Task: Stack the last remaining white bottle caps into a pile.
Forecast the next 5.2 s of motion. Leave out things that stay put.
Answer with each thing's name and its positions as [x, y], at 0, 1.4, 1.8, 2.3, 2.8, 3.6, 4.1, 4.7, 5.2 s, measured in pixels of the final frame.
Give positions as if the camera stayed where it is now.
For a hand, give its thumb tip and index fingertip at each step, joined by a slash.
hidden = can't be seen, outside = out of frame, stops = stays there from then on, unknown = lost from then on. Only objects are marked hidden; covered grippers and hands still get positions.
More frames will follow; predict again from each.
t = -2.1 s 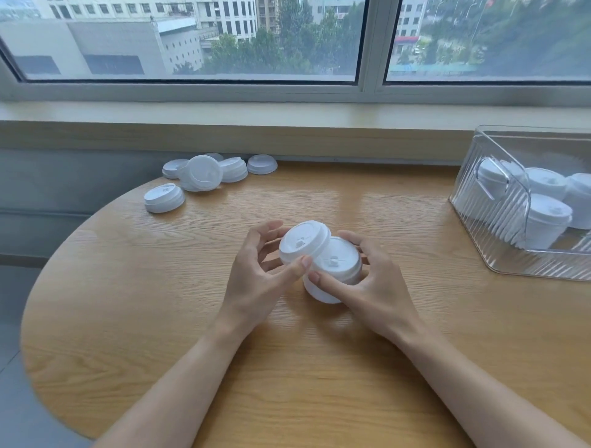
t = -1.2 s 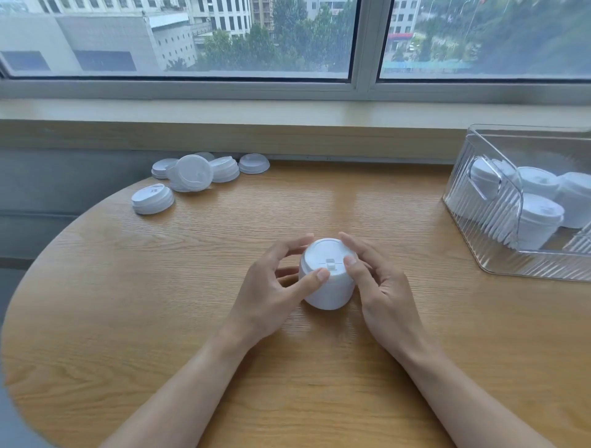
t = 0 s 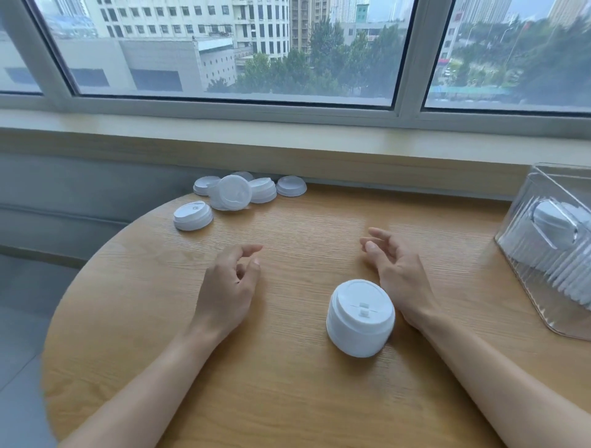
white plastic lid: [235, 192] [272, 208] [367, 268] [408, 286] [365, 317] hidden hidden hidden hidden
white plastic lid: [192, 213] [225, 228] [289, 269] [299, 279] [292, 267] [358, 300] [358, 302] [358, 302] hidden
white plastic lid: [194, 222] [222, 236] [287, 284] [302, 297] [302, 289] [302, 289] [300, 282] [329, 269] [362, 302]
left hand: [256, 258]/[262, 246] [241, 250]/[220, 216] [295, 297]/[284, 250] [315, 298]/[292, 251] [298, 287]/[282, 246] [360, 325]/[354, 274] [292, 291]/[299, 255] [339, 283]/[313, 244] [386, 333]/[356, 274]
right hand: [369, 243]/[366, 229] [286, 234]/[296, 200] [361, 280]/[382, 250] [389, 282]/[414, 260] [336, 319]/[360, 277] [383, 301]/[369, 277] [350, 332]/[370, 277] [345, 333]/[368, 276] [377, 343]/[375, 269]

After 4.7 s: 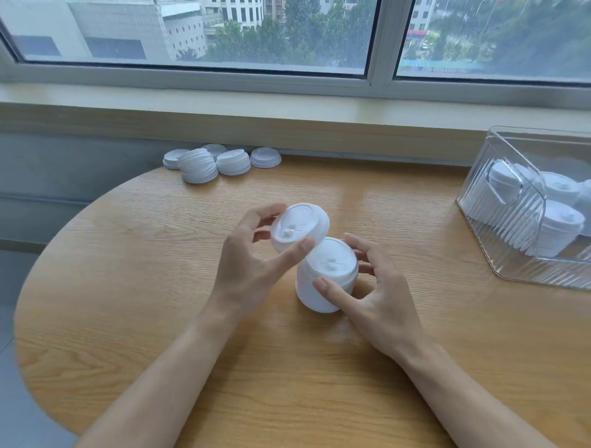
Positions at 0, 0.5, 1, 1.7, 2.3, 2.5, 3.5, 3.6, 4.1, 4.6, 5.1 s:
white plastic lid: [300, 228] [332, 257] [324, 247] [329, 259] [326, 263] stops
taller bunch of white lids: [198, 166] [198, 166] [198, 166] [198, 166] [198, 166] [198, 166] [195, 161] [194, 162] [212, 190] [277, 236] [284, 247]
short bunch of white lids: [234, 163] [234, 163] [234, 163] [234, 163] [234, 163] [234, 163] [232, 161] [232, 162] [273, 191] [358, 240] [368, 250]
left hand: [310, 241]/[286, 208] [353, 283]/[328, 235] [328, 267]/[313, 226] [316, 253]/[322, 240] [291, 243]/[299, 238] [258, 234]/[263, 225] [209, 165]/[186, 148] [209, 167]/[190, 151] [224, 201]/[209, 180] [284, 255]/[273, 222] [295, 259]/[275, 229]
right hand: [317, 286]/[339, 236] [346, 294]/[345, 228] [341, 291]/[337, 235] [343, 266]/[333, 238] [365, 238]/[346, 224] [345, 226]/[337, 213] [220, 170]/[232, 143] [222, 170]/[232, 148] [263, 206]/[271, 176] [339, 254]/[361, 220] [355, 259]/[373, 225]

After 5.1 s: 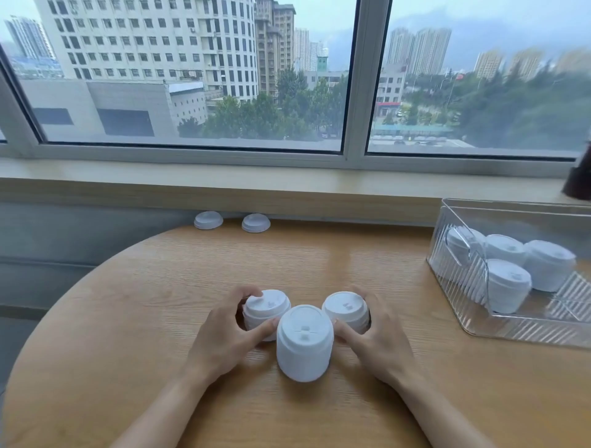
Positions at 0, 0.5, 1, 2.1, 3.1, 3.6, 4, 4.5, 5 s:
taller bunch of white lids: [267, 312] [265, 312] [262, 310] [260, 324] [260, 324] [260, 324] [260, 324] [259, 321] [247, 326]
short bunch of white lids: [345, 311] [348, 311] [349, 309] [352, 314] [352, 314] [347, 314] [349, 313] [354, 313] [357, 308]
white plastic lid: hidden hidden [262, 296] [258, 293] [285, 302] [302, 320] stops
left hand: [279, 322]/[261, 293] [279, 319]/[256, 282] [268, 314]/[253, 281] [261, 308]/[246, 279] [285, 316]/[273, 284] [302, 341]/[294, 303] [252, 303]/[253, 289] [269, 329]/[256, 284] [270, 314]/[247, 285]
right hand: [333, 320]/[349, 286] [336, 314]/[361, 282] [336, 318]/[357, 291] [286, 347]/[314, 298] [279, 359]/[311, 289] [341, 326]/[361, 293] [328, 323]/[370, 289] [331, 322]/[375, 295] [341, 312]/[370, 292]

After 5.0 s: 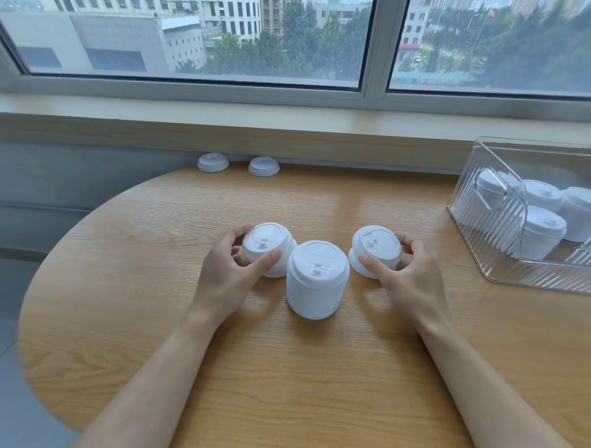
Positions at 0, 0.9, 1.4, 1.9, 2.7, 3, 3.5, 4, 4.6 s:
taller bunch of white lids: [275, 262] [275, 262] [275, 262] [275, 262] [266, 248] [260, 252] stops
short bunch of white lids: [374, 251] [358, 256] [373, 258] [378, 225] [319, 252] [319, 253] hidden hidden hidden
white plastic lid: [268, 242] [293, 237] [318, 257] [322, 254] hidden hidden hidden hidden hidden
white plastic lid: hidden hidden hidden [273, 247] [269, 243] [261, 224] [319, 249] stops
white plastic lid: hidden hidden hidden hidden hidden hidden hidden [270, 250] [273, 221]
left hand: [283, 254]/[258, 226] [298, 251]/[281, 217] [324, 282]/[310, 235] [273, 237]/[274, 219] [288, 260]/[260, 228] [278, 231]/[247, 210] [358, 268]/[308, 228] [275, 256]/[262, 229] [285, 239]/[263, 202]
right hand: [357, 256]/[388, 237] [351, 270]/[338, 225] [353, 266]/[387, 239] [362, 236]/[390, 211] [290, 272]/[322, 231] [295, 287]/[333, 229] [308, 297]/[339, 229] [303, 286]/[336, 228] [310, 278]/[333, 229]

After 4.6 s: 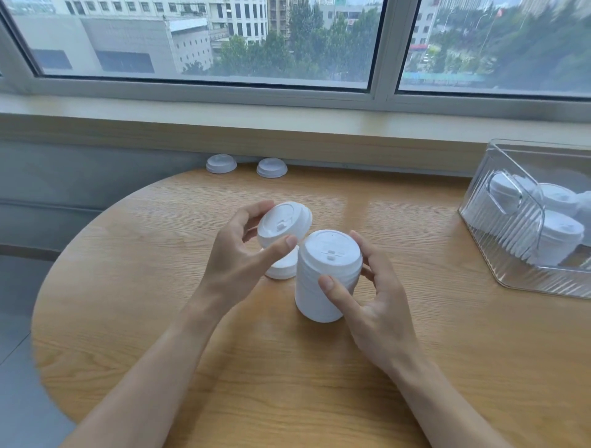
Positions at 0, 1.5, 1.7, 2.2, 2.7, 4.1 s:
white plastic lid: [284, 224] [335, 248] hidden hidden hidden hidden
white plastic lid: [282, 267] [279, 225] [324, 227] [334, 244] [317, 222] [316, 231]
left hand: [297, 242]/[274, 205] [297, 231]/[272, 205] [349, 243]/[316, 203] [351, 286]/[340, 209] [333, 256]/[319, 201] [341, 271]/[338, 201]
right hand: [322, 282]/[345, 232] [327, 279]/[353, 228] [327, 278]/[354, 226] [315, 296]/[347, 234] [321, 305]/[337, 250] [323, 300]/[341, 244]

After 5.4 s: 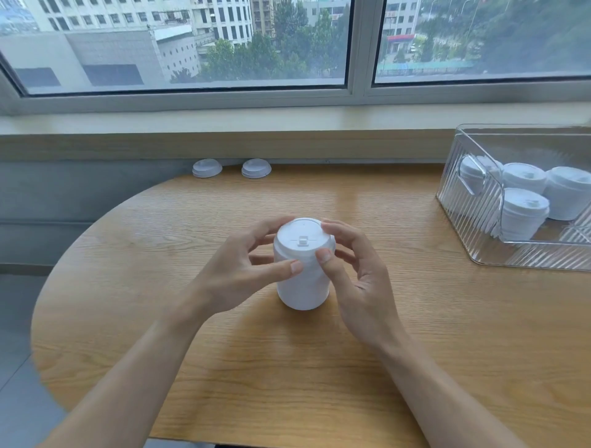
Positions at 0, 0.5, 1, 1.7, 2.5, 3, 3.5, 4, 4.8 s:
white plastic lid: [207, 168] [207, 168] [207, 168] [207, 168] [207, 168] [208, 166] [221, 182] [241, 222] [247, 249]
white plastic lid: [256, 168] [256, 168] [256, 168] [256, 168] [256, 168] [254, 167] [270, 180] [327, 228] [341, 245]
white plastic lid: [304, 238] [302, 243] [302, 248] stops
left hand: [300, 264]/[299, 220] [291, 252]/[294, 227] [294, 253]/[298, 233] [257, 239]/[260, 226] [209, 191]/[190, 172] [218, 166]/[193, 154] [232, 185]/[209, 167] [254, 225]/[233, 203] [264, 260]/[238, 221]
right hand: [323, 247]/[320, 225] [317, 248]/[313, 235] [317, 253]/[314, 238] [352, 228]/[345, 213] [261, 190]/[277, 170] [243, 172]/[267, 157] [261, 190]/[278, 169] [324, 245]/[332, 216] [325, 257]/[355, 224]

